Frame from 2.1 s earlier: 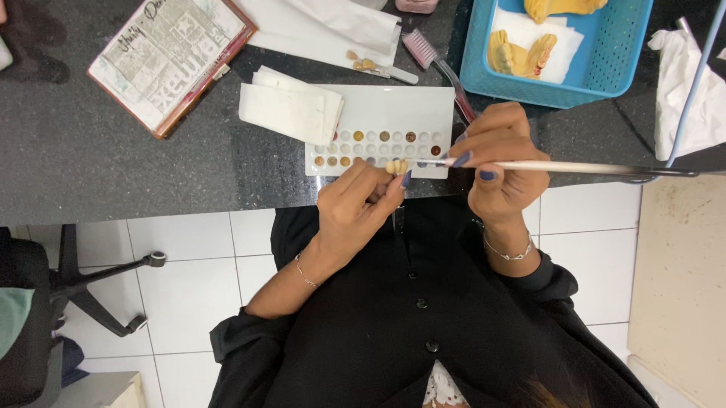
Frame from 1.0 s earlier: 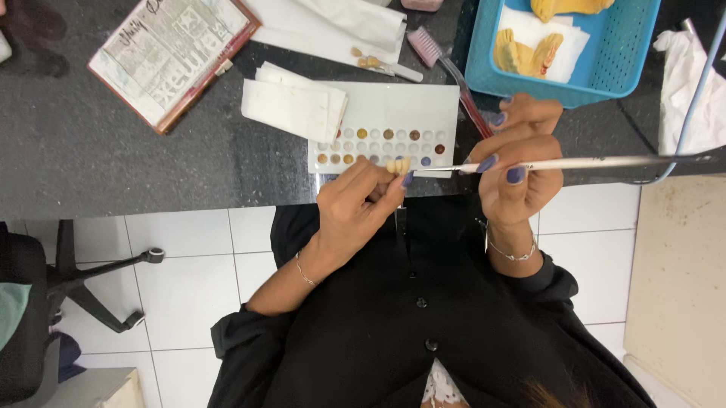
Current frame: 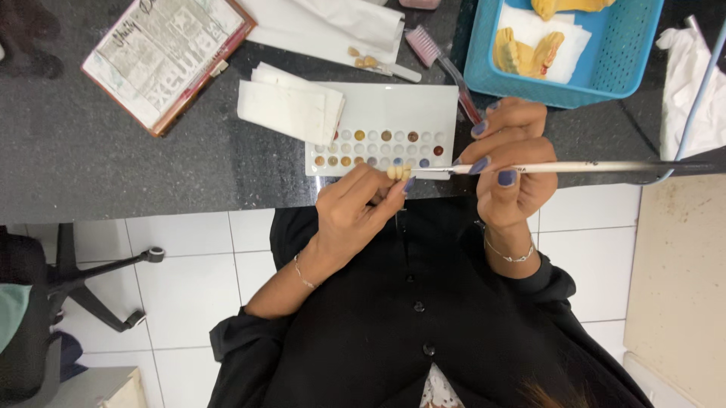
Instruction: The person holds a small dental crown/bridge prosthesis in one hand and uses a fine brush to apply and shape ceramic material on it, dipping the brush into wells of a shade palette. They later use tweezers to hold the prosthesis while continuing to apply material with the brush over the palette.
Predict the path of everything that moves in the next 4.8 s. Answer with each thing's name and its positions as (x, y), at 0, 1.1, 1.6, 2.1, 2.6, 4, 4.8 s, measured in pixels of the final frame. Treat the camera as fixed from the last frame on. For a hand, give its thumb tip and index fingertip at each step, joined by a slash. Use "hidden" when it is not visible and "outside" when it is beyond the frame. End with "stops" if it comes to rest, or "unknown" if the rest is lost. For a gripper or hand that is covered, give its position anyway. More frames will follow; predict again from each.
fine white brush with black end: (561, 167) (562, 168) (563, 172) (565, 174) (512, 166) (537, 202) (552, 247)
curved metal tweezers: (399, 222) (398, 222) (400, 221) (399, 222) (376, 228) (335, 134) (339, 134)
small ivory dental bridge: (398, 172) (398, 175) (398, 174) (400, 174) (398, 168) (410, 189) (413, 179)
left hand: (405, 182)/(392, 188) (404, 182)/(391, 190) (405, 182)/(393, 187) (406, 182)/(394, 188) (392, 185)/(392, 202) (382, 154)/(396, 155) (382, 156)/(395, 153)
right hand: (502, 171)/(490, 161) (499, 174)/(486, 163) (512, 176)/(499, 163) (497, 179)/(482, 166) (487, 189)/(480, 171) (528, 219)/(513, 187) (504, 249)/(480, 218)

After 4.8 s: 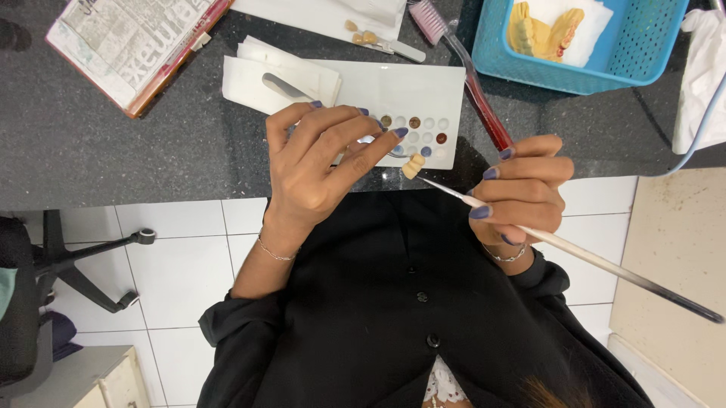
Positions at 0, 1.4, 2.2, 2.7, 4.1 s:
fine white brush with black end: (556, 241) (449, 115) (479, 53) (489, 43) (488, 46)
curved metal tweezers: (335, 117) (379, 140) (396, 96) (403, 83) (399, 79)
small ivory dental bridge: (413, 167) (439, 222) (427, 193) (433, 186) (411, 180)
left hand: (380, 142)/(394, 139) (410, 187)/(432, 185) outside outside/(369, 398) (365, 314)/(378, 297)
right hand: (506, 243)/(481, 209) (380, 133)/(428, 110) (392, 69)/(441, 40) (401, 55)/(450, 26) (406, 49)/(449, 29)

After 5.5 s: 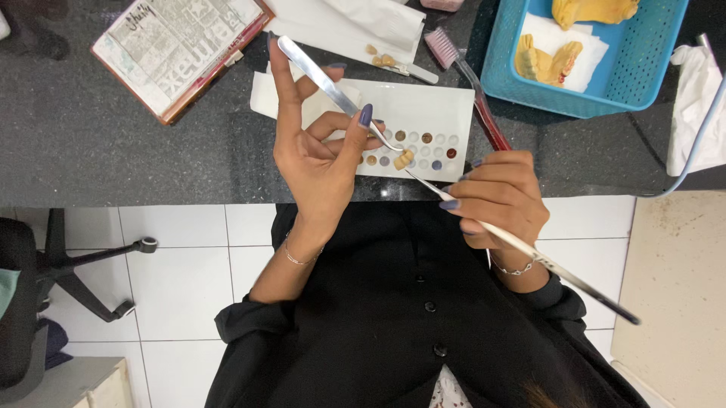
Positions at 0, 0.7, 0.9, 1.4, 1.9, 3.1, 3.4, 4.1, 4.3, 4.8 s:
fine white brush with black end: (516, 243) (510, 251) (504, 249) (509, 251) (509, 251) (515, 245) (521, 245) (528, 176) (538, 187) (559, 164)
right hand: (457, 220)/(454, 202) (447, 228)/(448, 209) (441, 228)/(445, 210) (444, 229)/(446, 210) (447, 229)/(447, 209) (450, 220)/(450, 202) (454, 219)/(454, 202) (497, 161)/(501, 153) (492, 168)/(481, 153) (493, 156)/(482, 151)

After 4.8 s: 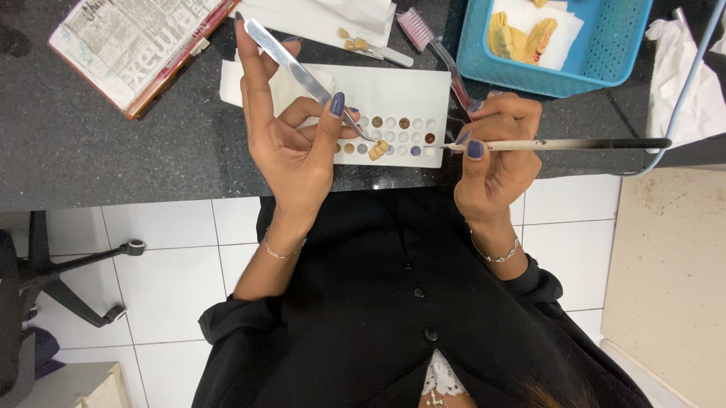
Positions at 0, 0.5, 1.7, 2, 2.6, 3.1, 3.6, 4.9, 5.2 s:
fine white brush with black end: (539, 145) (534, 144) (509, 218) (498, 219) (498, 222) (497, 224) (494, 231) (525, 160) (533, 147)
curved metal tweezers: (306, 79) (309, 81) (311, 85) (310, 84) (313, 86) (312, 87) (309, 87) (306, 93) (314, 101)
small ivory dental bridge: (378, 150) (380, 150) (384, 153) (384, 153) (386, 154) (385, 155) (382, 156) (387, 155) (388, 162)
left hand: (333, 104)/(249, 49) (333, 102)/(250, 49) (334, 105)/(251, 45) (337, 106)/(249, 42) (339, 104)/(253, 42) (339, 104)/(252, 41) (335, 106)/(249, 46) (330, 113)/(228, 51) (342, 117)/(243, 56)
right hand: (473, 139)/(463, 136) (465, 140)/(457, 140) (451, 206)/(453, 189) (440, 204)/(444, 189) (442, 214)/(445, 199) (443, 219)/(447, 202) (443, 223)/(443, 206) (500, 149)/(493, 139) (513, 139)/(498, 125)

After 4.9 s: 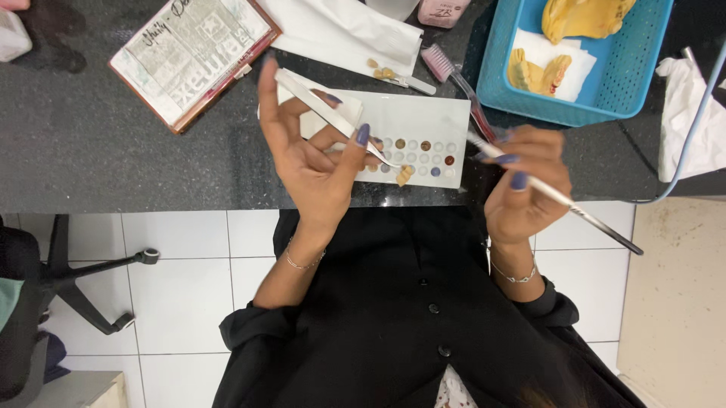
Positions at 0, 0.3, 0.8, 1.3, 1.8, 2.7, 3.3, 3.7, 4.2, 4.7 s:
fine white brush with black end: (539, 185) (547, 173) (560, 151) (537, 176) (544, 162) (533, 171) (521, 170) (547, 176) (562, 166) (548, 159)
curved metal tweezers: (332, 116) (339, 122) (361, 133) (388, 144) (382, 139) (304, 131) (308, 187) (296, 178) (305, 135) (311, 135)
small ivory dental bridge: (405, 175) (406, 182) (415, 199) (418, 214) (419, 208) (388, 162) (378, 228) (373, 219) (381, 182) (384, 186)
left hand: (353, 134)/(265, 76) (364, 138)/(278, 81) (382, 152)/(315, 76) (405, 177)/(365, 90) (402, 168)/(355, 84) (332, 138)/(228, 118) (332, 197)/(243, 152) (323, 187)/(225, 148) (330, 145)/(232, 101) (338, 146)/(246, 97)
right hand: (515, 173)/(507, 164) (527, 164)/(512, 150) (550, 158)/(553, 129) (537, 168)/(499, 155) (530, 153)/(525, 144) (514, 154)/(507, 132) (504, 155)/(493, 138) (523, 164)/(537, 140) (484, 158)/(481, 159) (469, 153)/(470, 154)

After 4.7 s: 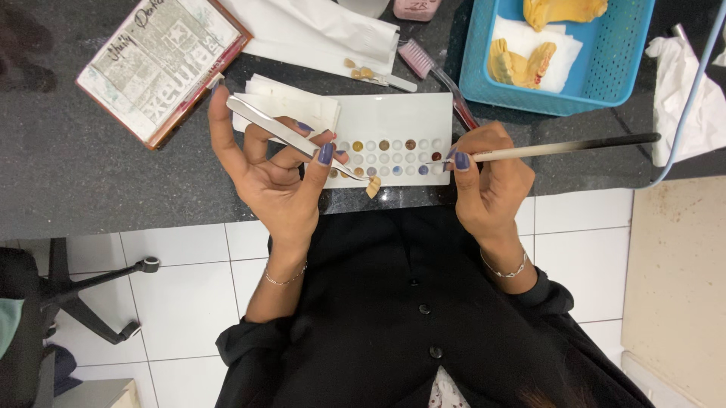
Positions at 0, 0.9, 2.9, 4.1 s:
fine white brush with black end: (539, 150) (545, 156) (560, 3) (437, 147)
right hand: (458, 148)/(460, 148) (479, 141)/(491, 133) (453, 7)/outside (434, 160)/(427, 143)

